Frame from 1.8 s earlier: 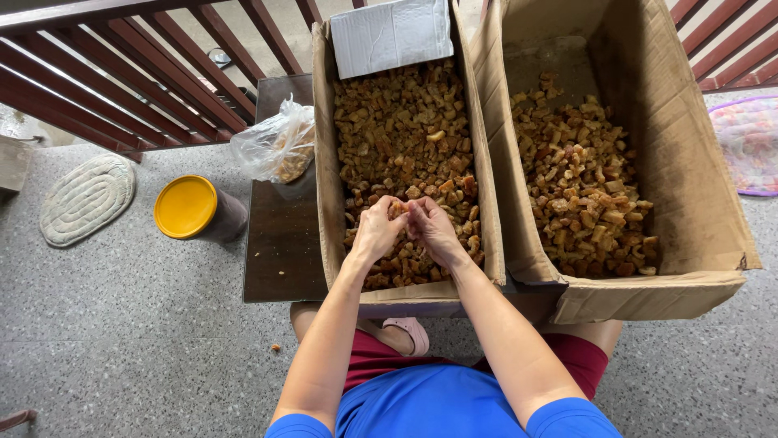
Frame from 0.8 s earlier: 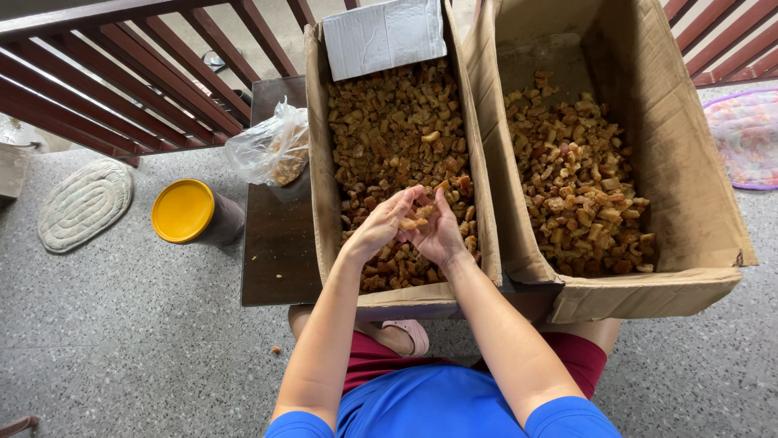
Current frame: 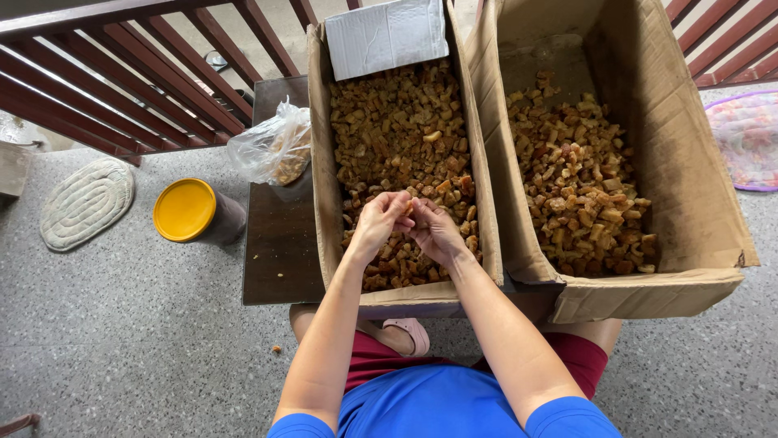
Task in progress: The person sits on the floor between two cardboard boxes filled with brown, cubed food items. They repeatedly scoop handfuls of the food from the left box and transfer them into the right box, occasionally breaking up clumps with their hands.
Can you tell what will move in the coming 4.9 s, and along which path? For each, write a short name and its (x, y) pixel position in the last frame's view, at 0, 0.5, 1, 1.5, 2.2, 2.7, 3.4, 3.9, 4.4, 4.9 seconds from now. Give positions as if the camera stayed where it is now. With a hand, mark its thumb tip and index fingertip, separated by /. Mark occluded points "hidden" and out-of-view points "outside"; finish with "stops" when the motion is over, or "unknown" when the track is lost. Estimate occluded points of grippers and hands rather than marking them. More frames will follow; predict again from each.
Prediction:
handful of brown food cubes: (411, 213) (423, 211) (448, 206) (438, 209) (426, 213) (428, 210) (452, 200) (450, 205) (433, 210) (436, 209)
left hand: (402, 192)/(407, 200) (408, 198)/(411, 187) (401, 237)/(378, 219) (379, 225)/(387, 204) (420, 194)/(428, 182) (416, 185)/(414, 175) (401, 195)/(404, 179) (385, 248)/(398, 227) (399, 179)/(407, 190) (414, 181)/(417, 179)
right hand: (420, 199)/(410, 200) (442, 189)/(423, 191) (466, 188)/(452, 188) (459, 184)/(438, 182) (456, 186)/(419, 186) (452, 185)/(419, 186) (484, 183)/(453, 177) (473, 187)/(455, 178) (468, 189)/(429, 182) (465, 184)/(430, 179)

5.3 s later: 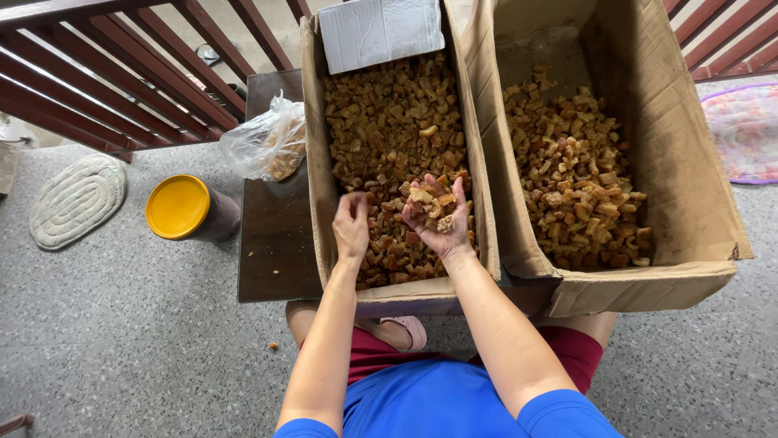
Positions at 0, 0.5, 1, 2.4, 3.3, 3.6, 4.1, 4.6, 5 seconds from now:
handful of brown food cubes: (433, 204) (478, 167) (587, 101) hidden hidden hidden hidden hidden hidden
clumped handful of brown food cubes: hidden hidden hidden hidden hidden hidden (405, 191) (385, 195) (388, 197)
left hand: (365, 197)/(367, 194) (377, 199)/(375, 197) (376, 199)/(372, 195) (374, 204)/(369, 195) (369, 198)/(360, 192) (369, 198)/(360, 192) (363, 188)/(363, 184) (373, 196)/(372, 178) (392, 200)/(381, 182)
right hand: (460, 178)/(431, 177) (511, 132)/(483, 139) (642, 53)/(617, 79) (407, 155)/(414, 138) (395, 209)/(379, 188) (415, 171)/(438, 160) (419, 176)/(393, 191) (438, 182)/(416, 190) (411, 205)/(406, 207)

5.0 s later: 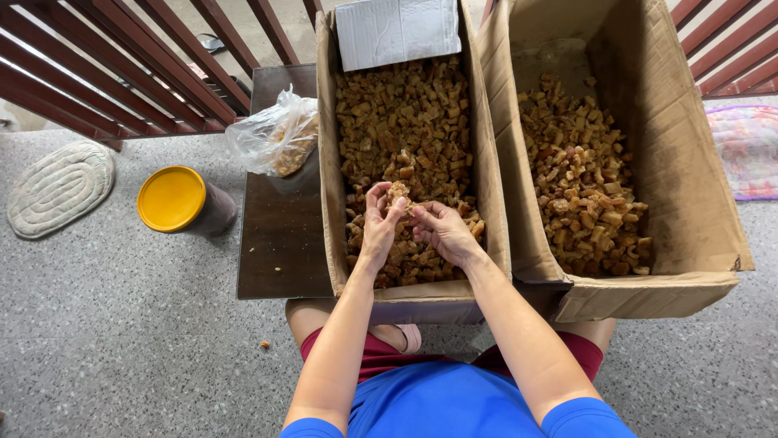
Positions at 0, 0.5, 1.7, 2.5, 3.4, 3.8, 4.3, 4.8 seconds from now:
clumped handful of brown food cubes: (397, 198) (401, 210) (399, 217) (403, 211) (404, 214) (416, 213) (410, 208) (412, 215)
left hand: (403, 201)/(391, 183) (382, 203)/(386, 187) (380, 200)/(397, 196) (388, 195)/(405, 198) (375, 194)/(393, 198) (413, 209)/(407, 200) (407, 205)/(403, 195) (405, 201)/(407, 204)
right hand: (420, 207)/(415, 210) (432, 210)/(427, 199) (453, 184)/(438, 195) (420, 203)/(409, 201) (424, 200)/(415, 200) (429, 196)/(427, 201) (422, 202)/(419, 203) (416, 208)/(414, 208)

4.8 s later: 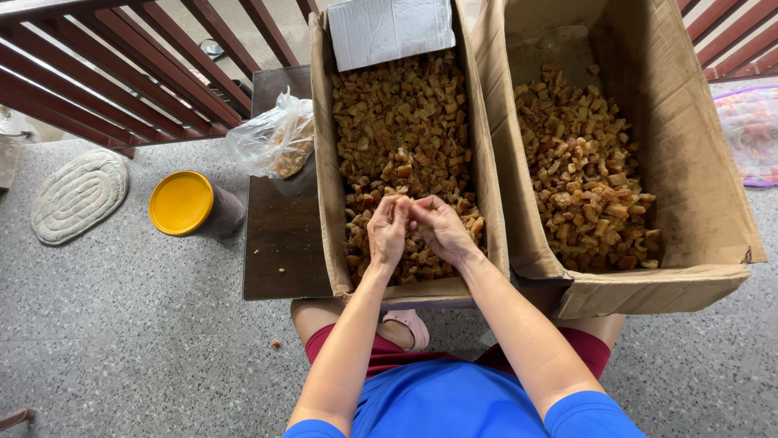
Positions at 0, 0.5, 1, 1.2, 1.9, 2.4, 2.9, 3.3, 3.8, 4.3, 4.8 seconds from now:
clumped handful of brown food cubes: (412, 214) (430, 219) (407, 210) (406, 213) (426, 220) (432, 221) (418, 220) (418, 220) (407, 215) (403, 213) (419, 222)
left hand: (404, 200)/(407, 203) (425, 201)/(427, 201) (398, 205)/(394, 189) (391, 202)/(392, 194) (398, 197)/(413, 189) (416, 197)/(422, 190) (391, 205)/(397, 194) (387, 203)/(393, 184) (385, 201)/(393, 192) (377, 199)/(399, 202) (407, 210)/(411, 199)
right hand: (416, 206)/(414, 207) (457, 184)/(426, 189) (425, 195)/(412, 193) (422, 200)/(415, 196) (444, 186)/(421, 190) (451, 184)/(422, 191) (432, 193)/(420, 197) (428, 196)/(419, 198) (418, 201)/(409, 201) (411, 209)/(406, 208) (419, 201)/(415, 200)

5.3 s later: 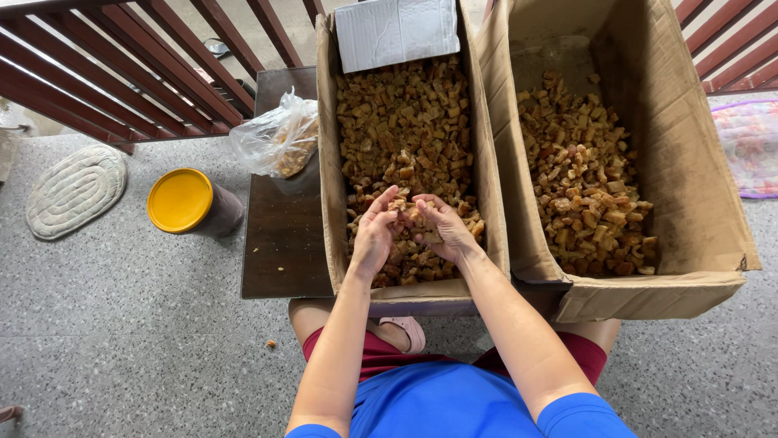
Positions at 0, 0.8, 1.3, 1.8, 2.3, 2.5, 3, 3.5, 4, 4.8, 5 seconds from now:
clumped handful of brown food cubes: (408, 214) (419, 221) (422, 214) (448, 202) (446, 203) (444, 203) (437, 209) (441, 207) (439, 205) (479, 182) (554, 150)
left hand: (393, 212)/(396, 187) (411, 209)/(409, 196) (390, 198)/(399, 194) (377, 208)/(371, 196) (399, 228)/(401, 214) (373, 203)/(394, 209) (437, 191)/(430, 168) (396, 177)/(413, 172) (398, 190)/(403, 161) (355, 197)/(355, 190) (353, 200)/(352, 195)
right hand: (421, 201)/(416, 199) (422, 201)/(415, 200) (435, 195)/(421, 185) (467, 178)/(447, 180) (465, 179)/(453, 175) (464, 179)/(446, 175) (462, 180)/(426, 181) (463, 182)/(432, 176) (463, 183)/(436, 176) (497, 157)/(470, 154) (580, 125)/(548, 123)

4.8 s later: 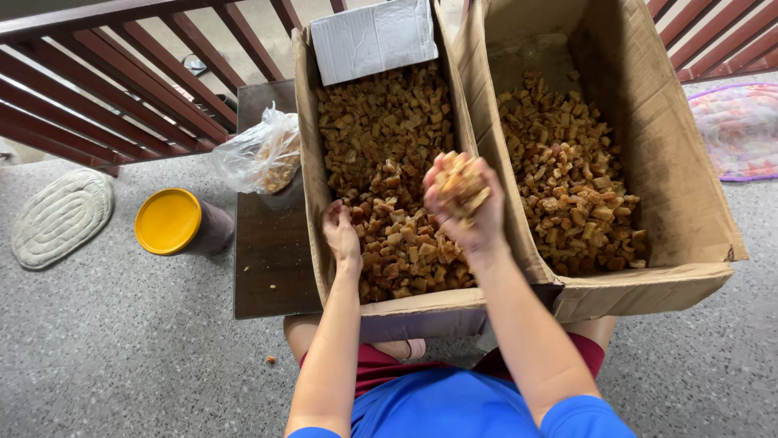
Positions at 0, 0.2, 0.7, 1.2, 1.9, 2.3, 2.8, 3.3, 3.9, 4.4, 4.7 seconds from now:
clumped handful of brown food cubes: (461, 186) (535, 149) hidden hidden hidden hidden hidden hidden hidden hidden hidden
handful of brown food cubes: hidden hidden hidden hidden (408, 214) (413, 222) (415, 216) (426, 211) (419, 211) (419, 217) (418, 217)
left hand: (341, 206)/(340, 199) (339, 209)/(338, 203) (339, 206)/(336, 201) (348, 209)/(346, 205) (381, 210)/(383, 196) (393, 213)/(390, 209) (356, 203)/(355, 204) (387, 254)/(366, 237) (364, 211)/(385, 205) (398, 200)/(400, 194) (385, 201)/(392, 205)
right hand: (477, 160)/(450, 158) (558, 123)/(527, 123) (461, 159)/(460, 135) (406, 278)/(405, 240) (429, 187)/(399, 184) (435, 191)/(399, 190) (440, 188)/(412, 184) (441, 186)/(420, 182) (440, 186)/(413, 181) (438, 187)/(408, 183) (437, 187)/(406, 185)

